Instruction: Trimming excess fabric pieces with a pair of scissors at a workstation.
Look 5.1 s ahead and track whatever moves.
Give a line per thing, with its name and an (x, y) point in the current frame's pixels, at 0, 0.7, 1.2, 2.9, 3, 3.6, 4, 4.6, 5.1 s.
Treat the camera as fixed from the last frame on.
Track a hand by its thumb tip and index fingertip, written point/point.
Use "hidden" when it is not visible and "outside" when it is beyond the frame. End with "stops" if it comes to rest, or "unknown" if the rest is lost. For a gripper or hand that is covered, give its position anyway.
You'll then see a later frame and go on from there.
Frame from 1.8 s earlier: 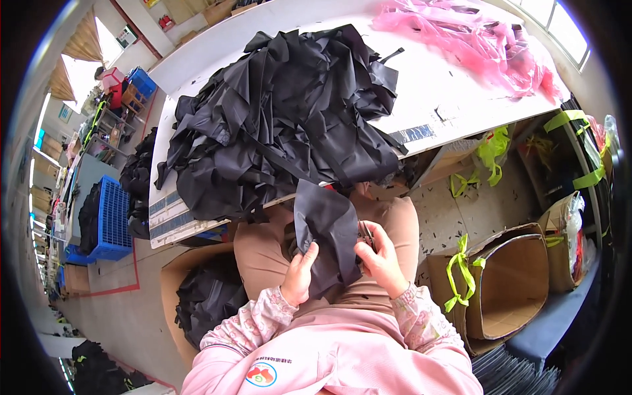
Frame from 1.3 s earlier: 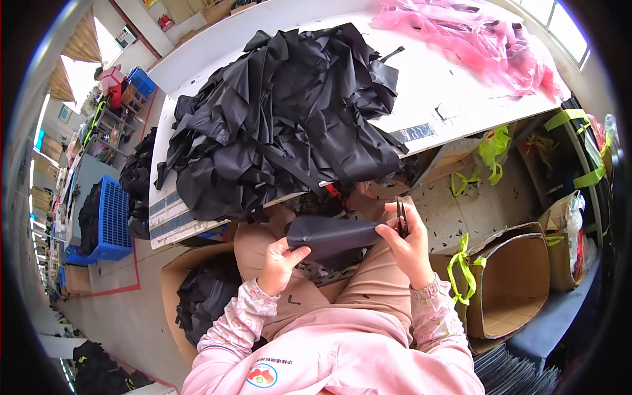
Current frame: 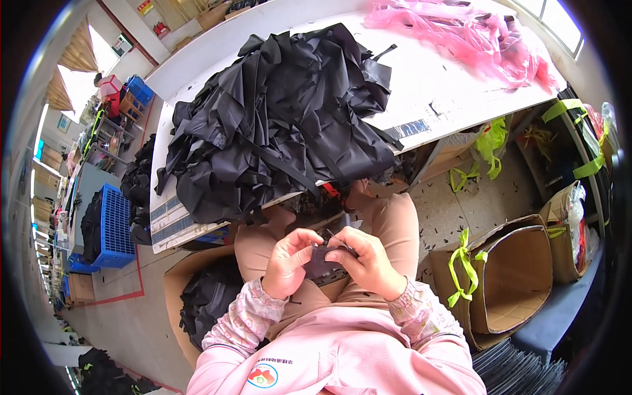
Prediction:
small thread scissors: (341, 246) (350, 231) (345, 228) (331, 256) (332, 256) (337, 253) (343, 260) (347, 261) (349, 274)
black fabric piece: (324, 263) (333, 270) (328, 257) (320, 231) (320, 231) (327, 238) (325, 261) (333, 272) (328, 289)
left hand: (312, 250)/(316, 243) (322, 270)/(327, 262) (320, 261)/(321, 256) (314, 255)/(312, 247) (314, 255)/(312, 248) (315, 258)/(315, 251) (316, 266)/(323, 260) (319, 276)/(325, 270) (315, 283)/(320, 280)
right hand: (330, 255)/(335, 248) (334, 254)/(333, 246) (332, 243)/(333, 232) (319, 262)/(334, 262) (320, 262)/(334, 262) (329, 264)/(343, 264) (335, 273)/(354, 263) (342, 273)/(361, 265) (348, 288)/(365, 274)

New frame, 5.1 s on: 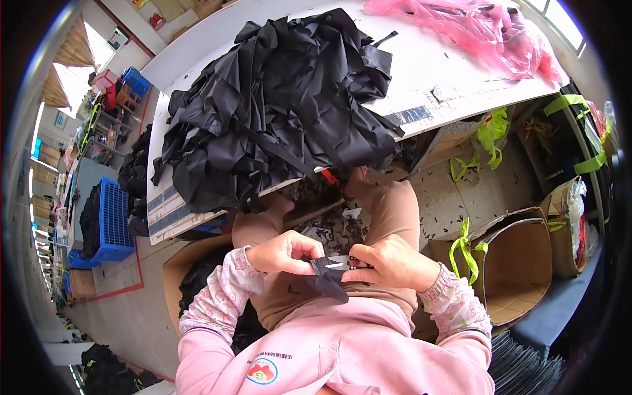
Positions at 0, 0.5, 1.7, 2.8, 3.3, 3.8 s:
small thread scissors: (349, 263) (341, 275) (343, 249) (341, 246) (343, 245) (361, 223)
black fabric piece: (327, 278) (327, 288) (326, 248) (327, 250) (330, 248) (259, 271)
left hand: (314, 273)/(319, 270) (315, 285)/(320, 284) (323, 248)/(329, 241) (323, 250)/(330, 240) (322, 247)/(327, 240) (232, 313)/(231, 308)
right hand: (348, 278)/(365, 264) (342, 291)/(357, 272) (336, 267)/(352, 250) (332, 260)/(355, 250) (337, 257)/(357, 250) (356, 236)/(371, 230)

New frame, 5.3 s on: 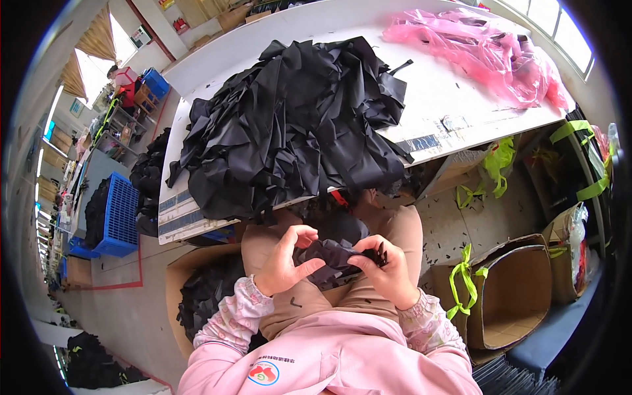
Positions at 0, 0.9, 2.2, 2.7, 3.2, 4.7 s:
small thread scissors: (379, 256) (403, 237) (356, 253) (356, 258) (357, 259) (366, 249)
black fabric piece: (336, 247) (339, 235) (325, 248) (331, 260) (333, 262) (341, 283)
left hand: (325, 263)/(318, 239) (304, 239)/(299, 230) (321, 255)/(312, 229) (320, 258)/(320, 237) (321, 259)/(323, 245) (331, 275)/(335, 267)
right hand: (352, 263)/(355, 255) (372, 239)/(379, 220) (335, 253)/(342, 232) (346, 256)/(347, 246) (343, 257)/(345, 247) (343, 262)/(343, 244)

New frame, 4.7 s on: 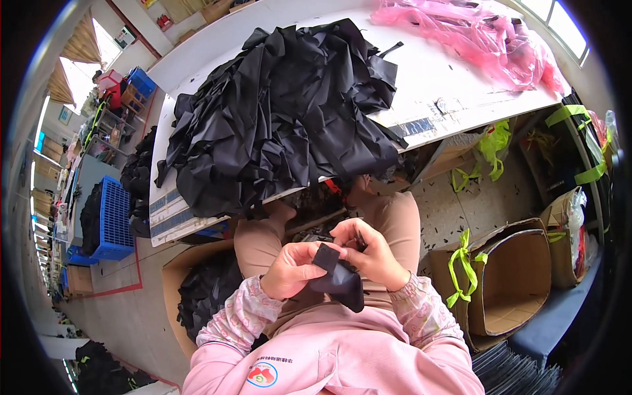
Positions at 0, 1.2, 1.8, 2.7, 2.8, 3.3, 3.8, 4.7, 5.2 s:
small thread scissors: (359, 241) (328, 254) (332, 256) (344, 257) (346, 260) (345, 264) (345, 275) (340, 281) (338, 287)
black fabric piece: (335, 277) (315, 231) (317, 235) (325, 253) (326, 257) (330, 265) (324, 288) (323, 297) (324, 302)
left hand: (324, 271)/(328, 262) (316, 254)/(313, 247) (320, 259)/(316, 251) (319, 269)/(321, 261) (319, 272)/(321, 265) (323, 280)/(325, 273) (308, 289)/(312, 286) (310, 294)/(313, 292) (313, 298)/(314, 296)
right hand: (336, 255)/(335, 237) (314, 264)/(332, 260) (318, 265)/(332, 259) (339, 270)/(356, 263) (342, 275)/(359, 264) (341, 278)/(359, 267) (344, 293)/(356, 276) (342, 299)/(350, 281) (340, 300)/(353, 285)

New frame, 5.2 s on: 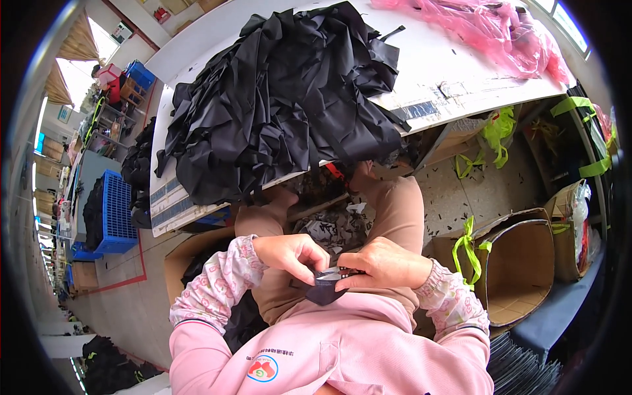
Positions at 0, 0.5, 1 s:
small thread scissors: (340, 274) (350, 250) (342, 248)
black fabric piece: (325, 288) (333, 268) (330, 234)
left hand: (314, 285)/(315, 283) (324, 262)/(327, 258) (323, 249)/(328, 242)
right hand: (342, 287)/(355, 271) (346, 269)/(362, 255) (333, 264)/(351, 248)

